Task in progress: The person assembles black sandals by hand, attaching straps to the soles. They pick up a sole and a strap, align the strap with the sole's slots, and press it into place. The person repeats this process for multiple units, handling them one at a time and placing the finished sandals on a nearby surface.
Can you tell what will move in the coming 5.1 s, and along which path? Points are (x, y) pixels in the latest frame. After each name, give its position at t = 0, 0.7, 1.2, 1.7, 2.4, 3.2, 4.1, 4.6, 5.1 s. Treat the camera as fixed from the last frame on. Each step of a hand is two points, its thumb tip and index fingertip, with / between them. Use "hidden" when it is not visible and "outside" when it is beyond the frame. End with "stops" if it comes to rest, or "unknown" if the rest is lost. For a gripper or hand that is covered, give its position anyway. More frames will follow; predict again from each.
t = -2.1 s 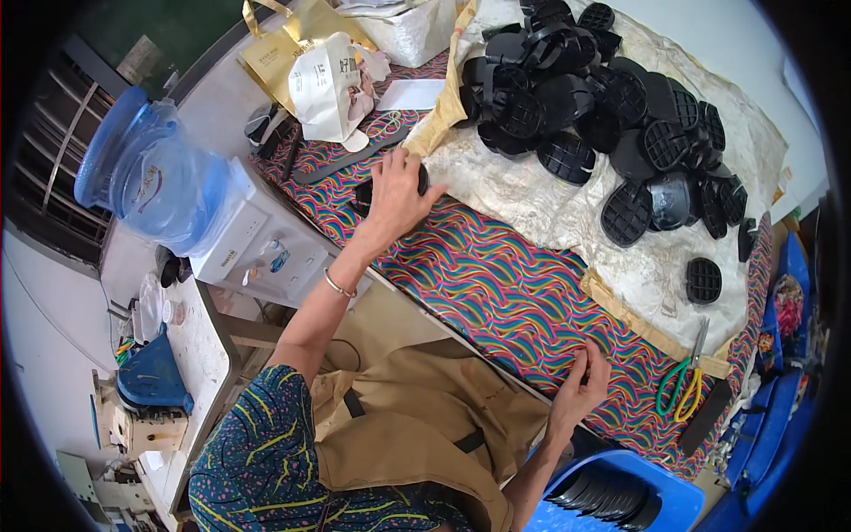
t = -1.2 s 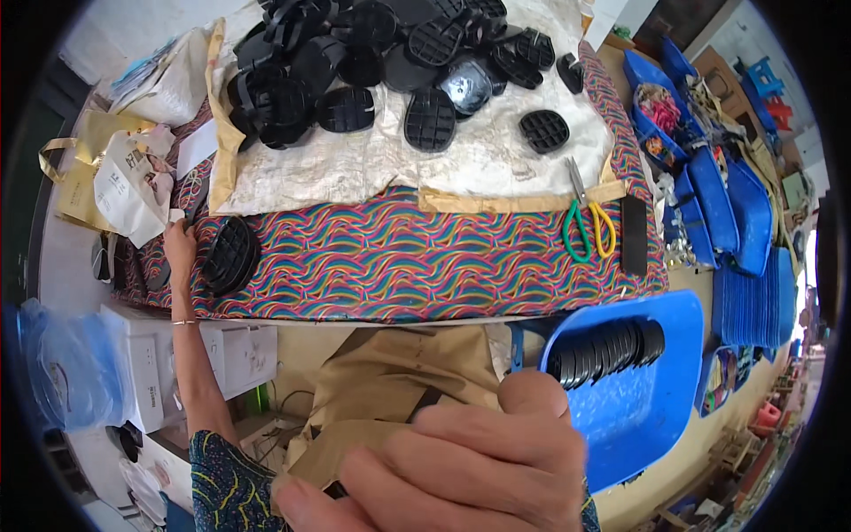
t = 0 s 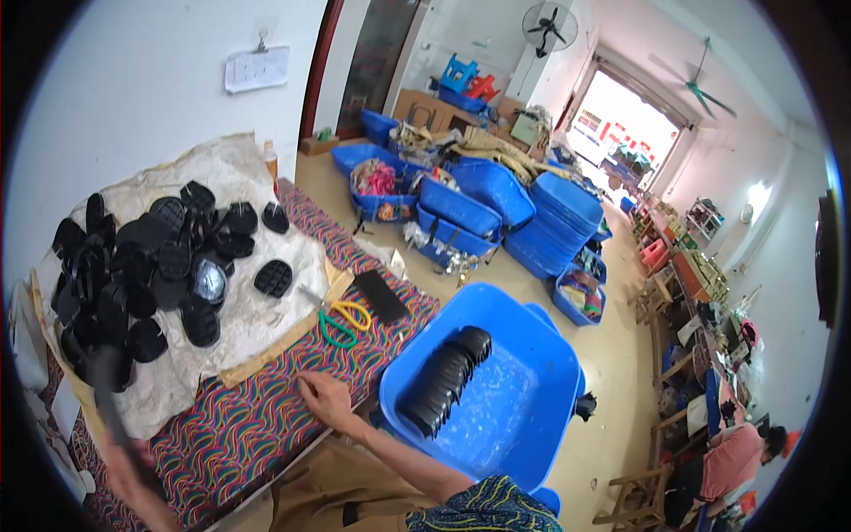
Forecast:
dark grey curved strip with glossy black side: (112, 419) (293, 406) (299, 409) (298, 390) (280, 393) (259, 416) (232, 446) (226, 452) (368, 375)
dark grey curved strip: (112, 419) (286, 410) (291, 415) (303, 397) (290, 399) (277, 419) (243, 449) (234, 444) hidden
left hand: (117, 446)/(117, 430) (283, 430)/(291, 430) (294, 424)/(288, 410) (303, 415)/(299, 397) (299, 423)/(281, 393) (289, 432)/(262, 401) (230, 445)/(232, 443) (216, 453)/(211, 451) unknown
right hand: (304, 380)/(303, 372) (288, 421)/(290, 425) (295, 413)/(292, 420) (312, 400)/(309, 405) (307, 385)/(303, 389) (280, 402)/(278, 402) (264, 435)/(265, 434) (272, 425)/(257, 418) (408, 330)/(394, 331)

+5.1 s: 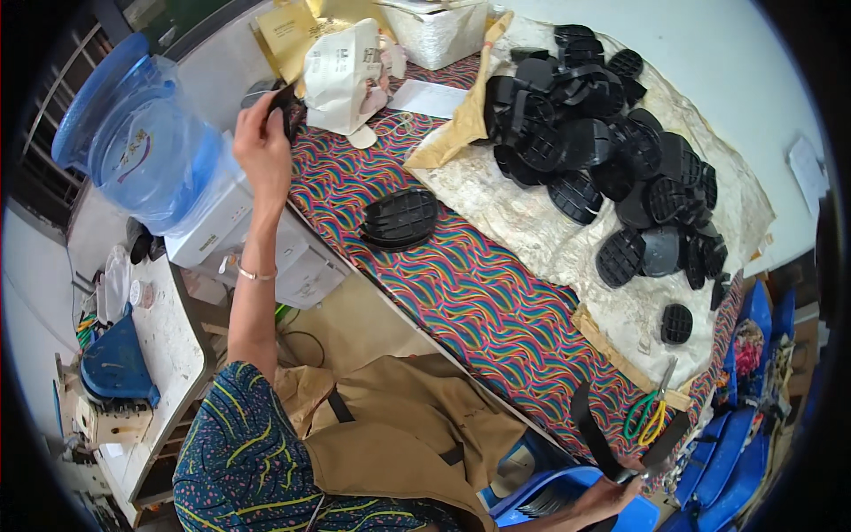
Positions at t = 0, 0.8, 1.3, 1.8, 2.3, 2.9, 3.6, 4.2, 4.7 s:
dark grey curved strip with glossy black side: (605, 459) (571, 413) (618, 398) (617, 390) (603, 392) (667, 370) (654, 363) (682, 372) (595, 472)
dark grey curved strip: (279, 106) (367, 150) stops
black plastic sole block with grid ribs: (675, 325) (675, 325) (675, 325) (669, 317) (669, 317) (669, 320) (678, 301) (571, 352) (514, 363)
left hand: (277, 110)/(276, 94) (602, 383)/(603, 380) (650, 339)/(642, 342) (680, 344)/(694, 323) (687, 330)/(692, 311) (668, 343)/(692, 313) (679, 333)/(695, 288) (549, 373)/(563, 321) (504, 347)/(507, 313)
right hand: (643, 480)/(643, 464) (583, 396)/(551, 411) (635, 386)/(620, 381) (641, 375)/(638, 370) (641, 377)/(645, 370) (698, 357)/(696, 348) (684, 338)/(679, 340) (716, 369)/(713, 354) (606, 470)/(598, 461)

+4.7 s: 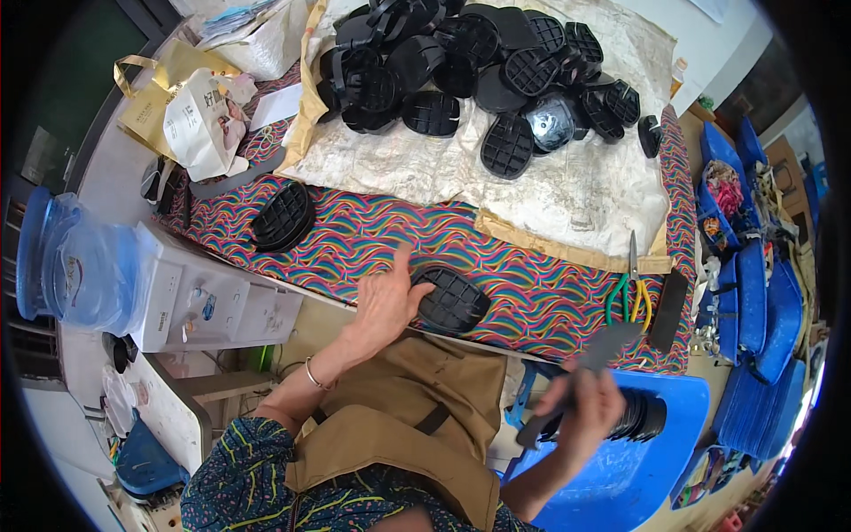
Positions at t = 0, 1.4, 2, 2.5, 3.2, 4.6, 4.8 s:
dark grey curved strip with glossy black side: (578, 379) (567, 365) (493, 304) (494, 315) (486, 319) (493, 328) (505, 310)
black plastic sole block with grid ribs: (449, 299) (435, 306) (453, 302) (458, 300) (460, 289) (467, 291) (468, 292)
left hand: (427, 288)/(412, 254) (436, 282)/(446, 275) (458, 286)/(469, 272) (461, 282)/(467, 273) (459, 269)/(471, 258) (457, 274)/(456, 248) (415, 303)/(432, 272)
right hand: (591, 373)/(576, 366) (564, 345)/(558, 337) (491, 297)/(487, 282) (491, 299)/(490, 275) (490, 321)/(486, 305) (502, 319)/(507, 293) (509, 312)/(513, 280)

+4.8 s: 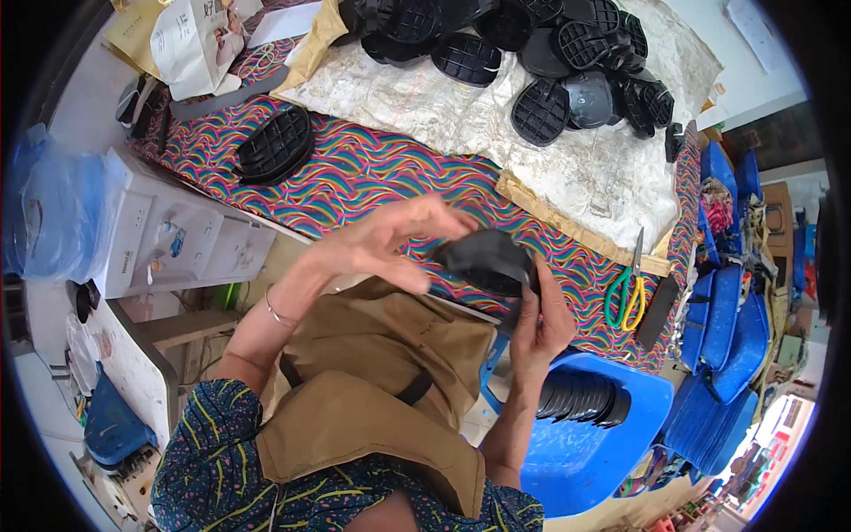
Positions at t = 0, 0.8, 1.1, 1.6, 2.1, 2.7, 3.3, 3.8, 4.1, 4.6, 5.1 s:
dark grey curved strip with glossy black side: (521, 286) (450, 270) (456, 279) (450, 298) (447, 299) (454, 280) (469, 278) (487, 321) (472, 324) (462, 283) (500, 253)
black plastic sole block with grid ribs: (484, 261) (424, 258) (437, 272) (427, 275) (424, 273) (436, 266) (444, 267) (430, 329) (425, 333) (440, 329) (482, 322)
left hand: (440, 270)/(459, 235) (392, 236)/(406, 196) (448, 285)/(454, 254) (428, 290)/(439, 263) (428, 283)/(431, 256) (451, 273)/(463, 215) (427, 257)/(487, 267) (436, 324)/(470, 300) (429, 332)/(449, 289) (445, 318)/(438, 251) (499, 303)/(500, 237)
right hand: (523, 289)/(535, 257) (471, 292)/(475, 264) (460, 305)/(483, 262) (462, 327)/(462, 331) (460, 316)/(457, 316) (464, 294)/(457, 296) (476, 281)/(468, 285) (530, 342)/(536, 322) (530, 364)/(536, 353) (484, 369)/(491, 358) (505, 347)/(497, 328)

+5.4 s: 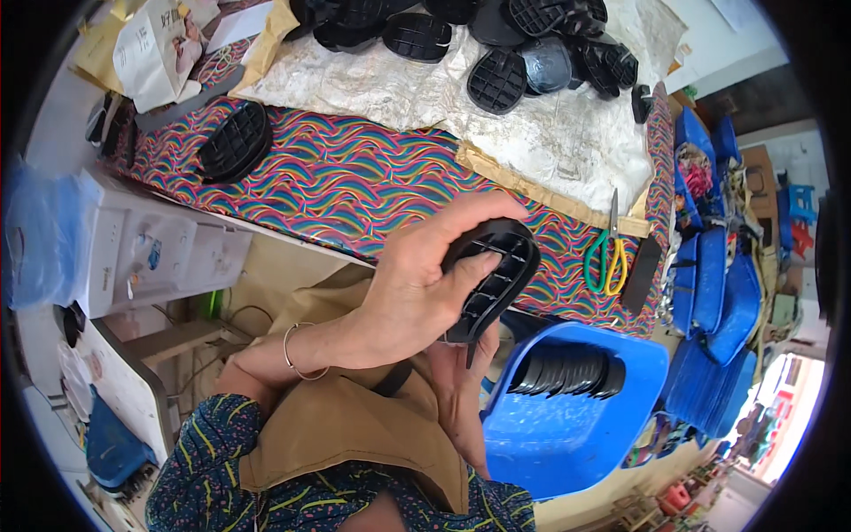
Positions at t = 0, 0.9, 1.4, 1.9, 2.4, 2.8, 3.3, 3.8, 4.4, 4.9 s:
dark grey curved strip with glossy black side: (512, 226) (518, 201) (459, 169) (368, 168) (359, 154) (342, 140) (375, 166) (431, 174) (442, 173) (474, 164)
black plastic sole block with grid ribs: (485, 282) (500, 258) (420, 217) (378, 192) (383, 183) (368, 170) (371, 191) (396, 210) (427, 236) (458, 229)
left hand: (492, 258)/(512, 214) (494, 239)/(516, 194) (429, 185)/(447, 135) (409, 177)/(426, 147) (404, 170)/(428, 135) (378, 160)/(387, 147) (392, 176)/(399, 166) (408, 172)/(412, 134) (441, 214)/(441, 160) (459, 206)/(472, 156)
right hand: (496, 302)/(473, 271) (480, 322)/(487, 285) (423, 335)/(462, 261) (331, 265)/(353, 245) (314, 239)/(338, 208) (297, 227)/(333, 178) (359, 275)/(382, 209) (425, 281)/(460, 219) (502, 283)/(497, 261) (496, 297)/(510, 260)

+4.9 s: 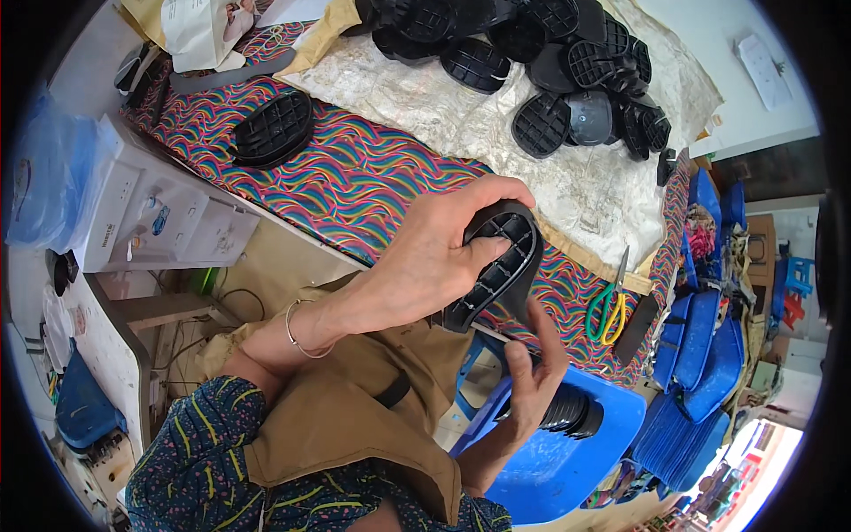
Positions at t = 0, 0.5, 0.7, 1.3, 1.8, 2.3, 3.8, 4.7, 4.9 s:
dark grey curved strip with glossy black side: (519, 210) (524, 213) (527, 214) (531, 217) (532, 215) (536, 225) (466, 172) (492, 241) (499, 251)
black plastic sole block with grid ribs: (492, 269) (502, 268) (504, 267) (510, 263) (513, 267) (520, 273) (450, 244) (479, 292) (482, 303)
left hand: (503, 251)/(525, 207) (508, 250)/(527, 216) (511, 247)/(528, 212) (511, 246)/(527, 215) (513, 247)/(528, 211) (521, 254)/(528, 213) (455, 209)/(445, 156) (496, 276)/(496, 232) (503, 288)/(512, 247)
right hand: (509, 335)/(529, 303) (522, 295)/(516, 289) (507, 297)/(504, 286) (498, 301)/(499, 283) (498, 316)/(500, 295) (496, 325)/(501, 301) (502, 303)/(486, 257) (523, 298)/(513, 277) (528, 292)/(519, 275)

